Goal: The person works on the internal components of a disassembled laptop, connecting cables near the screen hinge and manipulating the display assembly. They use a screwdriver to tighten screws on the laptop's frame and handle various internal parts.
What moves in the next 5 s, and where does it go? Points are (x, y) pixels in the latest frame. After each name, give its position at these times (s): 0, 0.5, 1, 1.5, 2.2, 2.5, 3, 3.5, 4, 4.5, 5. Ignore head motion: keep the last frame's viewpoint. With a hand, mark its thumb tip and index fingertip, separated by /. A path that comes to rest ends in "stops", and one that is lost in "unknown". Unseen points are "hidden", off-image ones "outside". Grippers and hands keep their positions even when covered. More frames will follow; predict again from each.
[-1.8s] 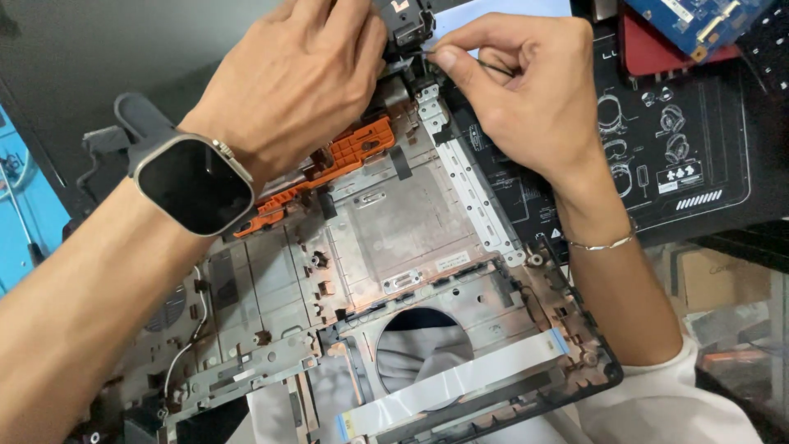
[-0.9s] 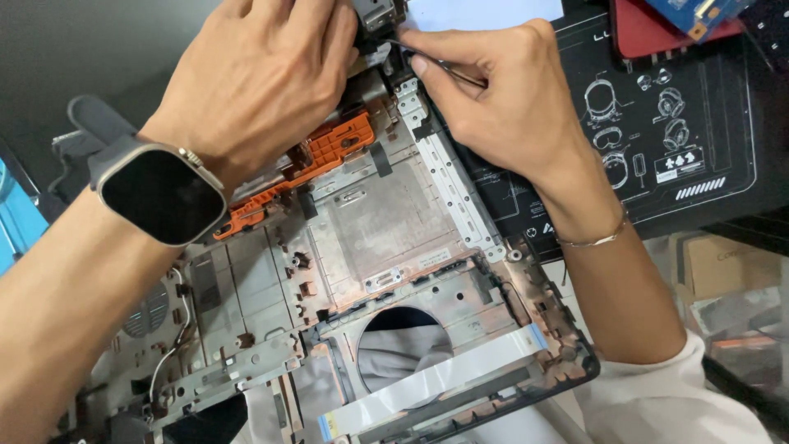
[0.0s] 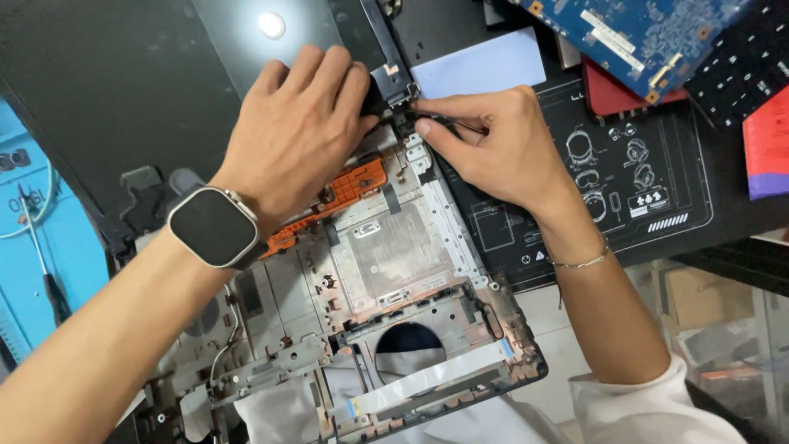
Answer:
disassembled Acer laptop: (314, 253) (292, 261) (235, 260) (220, 258) (192, 273) (210, 275) (210, 265) (173, 259) stops
black screen bezel: (387, 81) (258, 163) (256, 179) (337, 125) (237, 156) (241, 158) stops
thin black cable: (450, 121) (426, 107) (469, 228) (469, 228) (469, 228) (469, 228) (469, 228) hidden hidden hidden hidden
left hand: (370, 120)/(352, 82) (364, 121)/(348, 76) (354, 119)/(342, 69) (275, 88)/(304, 64) (46, 213)/(62, 156) outside (88, 257)/(67, 203) (290, 243)/(281, 171) (357, 216)/(356, 141) (386, 146)/(372, 66) (397, 144)/(369, 58)
right hand: (424, 125)/(423, 107) (446, 56)/(454, 66) (369, 407)/(340, 298) (351, 404)/(329, 357) (323, 404)/(296, 361) (323, 410)/(299, 362) (318, 417)/(296, 359) (320, 413)/(298, 359) (319, 405)/(293, 363) (320, 410)/(297, 365) (418, 81)/(437, 51)

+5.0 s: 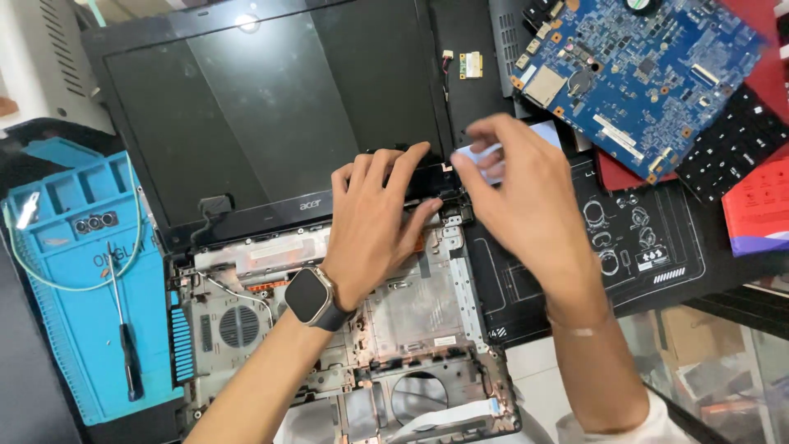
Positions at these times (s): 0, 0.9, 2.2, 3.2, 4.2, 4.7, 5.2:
disassembled Acer laptop: (284, 281) (284, 281) (284, 281) (284, 281) (336, 274) (341, 272) (334, 275)
black screen bezel: (309, 205) (310, 205) (311, 208) (305, 217) (342, 202) (326, 210) (315, 224)
left hand: (438, 204)/(423, 144) (434, 207)/(418, 142) (422, 204)/(429, 137) (406, 201)/(418, 173) (440, 29)/outside unknown
right hand: (458, 161)/(472, 140) (439, 139)/(465, 134) (445, 128)/(452, 132) (443, 126)/(452, 151) (430, 148)/(451, 136) (430, 142)/(449, 136) (427, 141)/(444, 136)

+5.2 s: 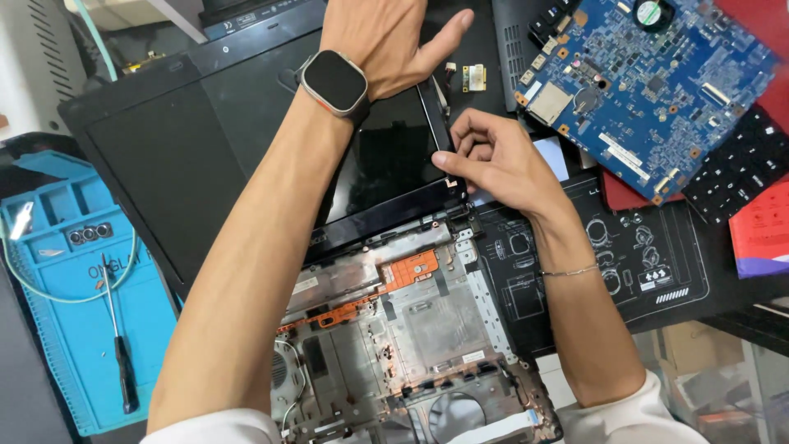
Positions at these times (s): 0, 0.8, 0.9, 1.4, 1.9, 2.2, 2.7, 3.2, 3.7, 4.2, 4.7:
left hand: (467, 18)/(405, 24) (469, 11)/(408, 15) (469, 14)/(403, 24) (472, 26)/(420, 21) (472, 28)/(426, 16) (470, 29)/(422, 23) (470, 28)/(424, 24) (472, 35)/outside (488, 44)/(454, 5) (495, 47)/(464, 8) (498, 47)/outside
right hand: (436, 160)/(453, 154) (424, 134)/(460, 158) (424, 134)/(459, 157) (414, 133)/(464, 163) (413, 131)/(463, 161) (411, 129)/(460, 159) (414, 128)/(459, 160) (411, 135)/(459, 161) (415, 147)/(459, 166) (412, 146)/(435, 157) (413, 144)/(442, 160)

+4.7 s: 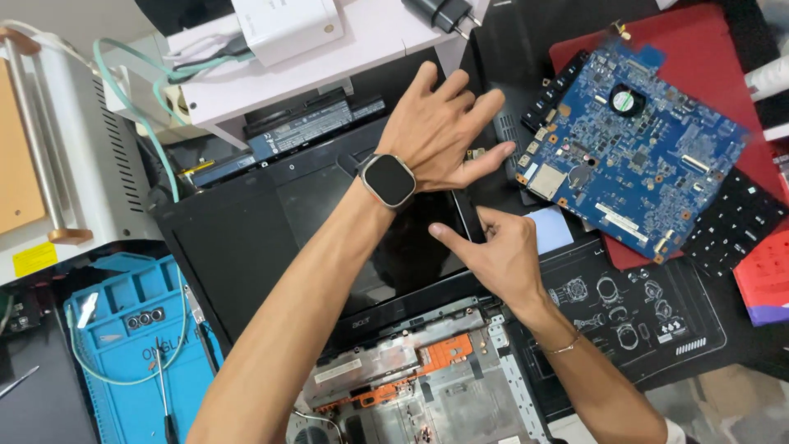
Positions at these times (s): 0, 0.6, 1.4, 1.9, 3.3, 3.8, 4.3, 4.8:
disassembled Acer laptop: (394, 385) (390, 394) (386, 400) (386, 394) (400, 392) stops
black screen bezel: (360, 322) (356, 329) (354, 334) (354, 330) (356, 335) (362, 340) (356, 338) (357, 335)
left hand: (511, 148)/(482, 108) (441, 134)/(446, 112) (381, 147)/(389, 105) (246, 199)/(233, 164) (174, 240)/(136, 224) (193, 256)/(145, 256) (198, 235)/(129, 237) (188, 256)/(134, 238)
right hand: (437, 227)/(464, 238) (443, 219)/(481, 245) (447, 219)/(474, 247) (451, 217)/(475, 243) (458, 210)/(457, 227) stops

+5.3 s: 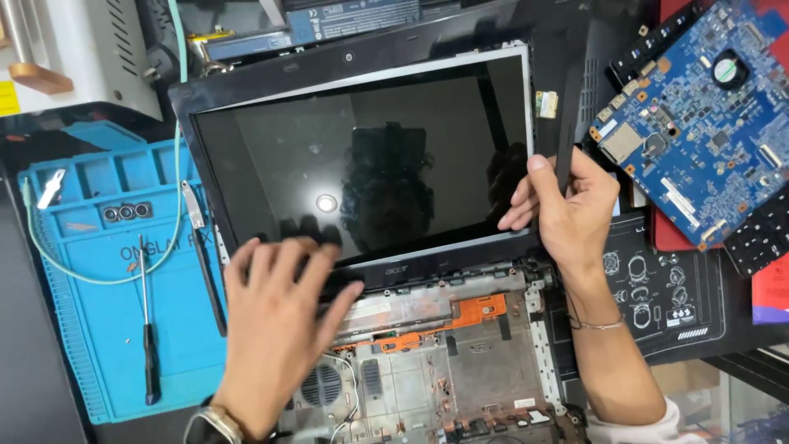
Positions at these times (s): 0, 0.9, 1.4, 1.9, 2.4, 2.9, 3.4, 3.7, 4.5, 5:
black screen bezel: (394, 269) (394, 271) (405, 273) (404, 269) (458, 250) (467, 249) (459, 242) stops
thin black cable: hidden hidden hidden hidden hidden (576, 240) (576, 244) (586, 238) (588, 229) (591, 225)
left hand: (348, 279)/(322, 248) (336, 288)/(309, 252) (261, 296)/(267, 280) (328, 295)/(315, 261) (459, 271)/(464, 224) (464, 269)/(469, 218) (464, 260)/(463, 214) (464, 261)/(461, 213) (472, 260)/(459, 217) (471, 261)/(459, 218)
right hand: (539, 153)/(528, 176) (577, 171)/(546, 183) (606, 158)/(557, 172) (580, 153)/(531, 152) (602, 151)/(568, 130) (578, 235)/(578, 216) (564, 238)/(572, 230) (565, 225)/(579, 228) (561, 207)/(572, 209) (565, 215)/(565, 214)

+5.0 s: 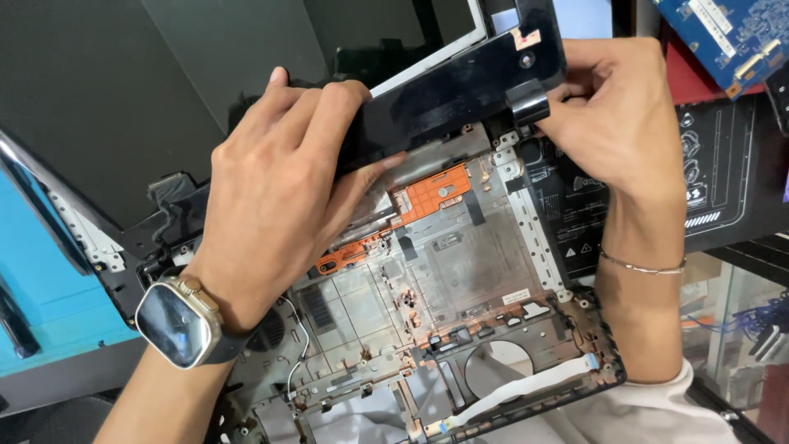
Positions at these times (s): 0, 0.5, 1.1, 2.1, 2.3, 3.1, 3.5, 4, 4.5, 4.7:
black screen bezel: (367, 133) (367, 134) (373, 127) (381, 120) (378, 125) (382, 122) (379, 121) (382, 120) (376, 117) (382, 120)
thin black cable: (557, 99) (555, 99) (558, 90) (556, 114) (555, 103) (540, 115) (548, 133) (574, 157) (503, 173) (564, 136)
right hand: (523, 90)/(523, 90) (536, 94)/(522, 72) (540, 92)/(517, 76) (548, 128)/(565, 73) (557, 112)/(572, 53) (558, 121)/(568, 128) (571, 138)/(583, 141) (604, 165)/(618, 161) (511, 211)/(532, 210) (590, 137)/(610, 132)

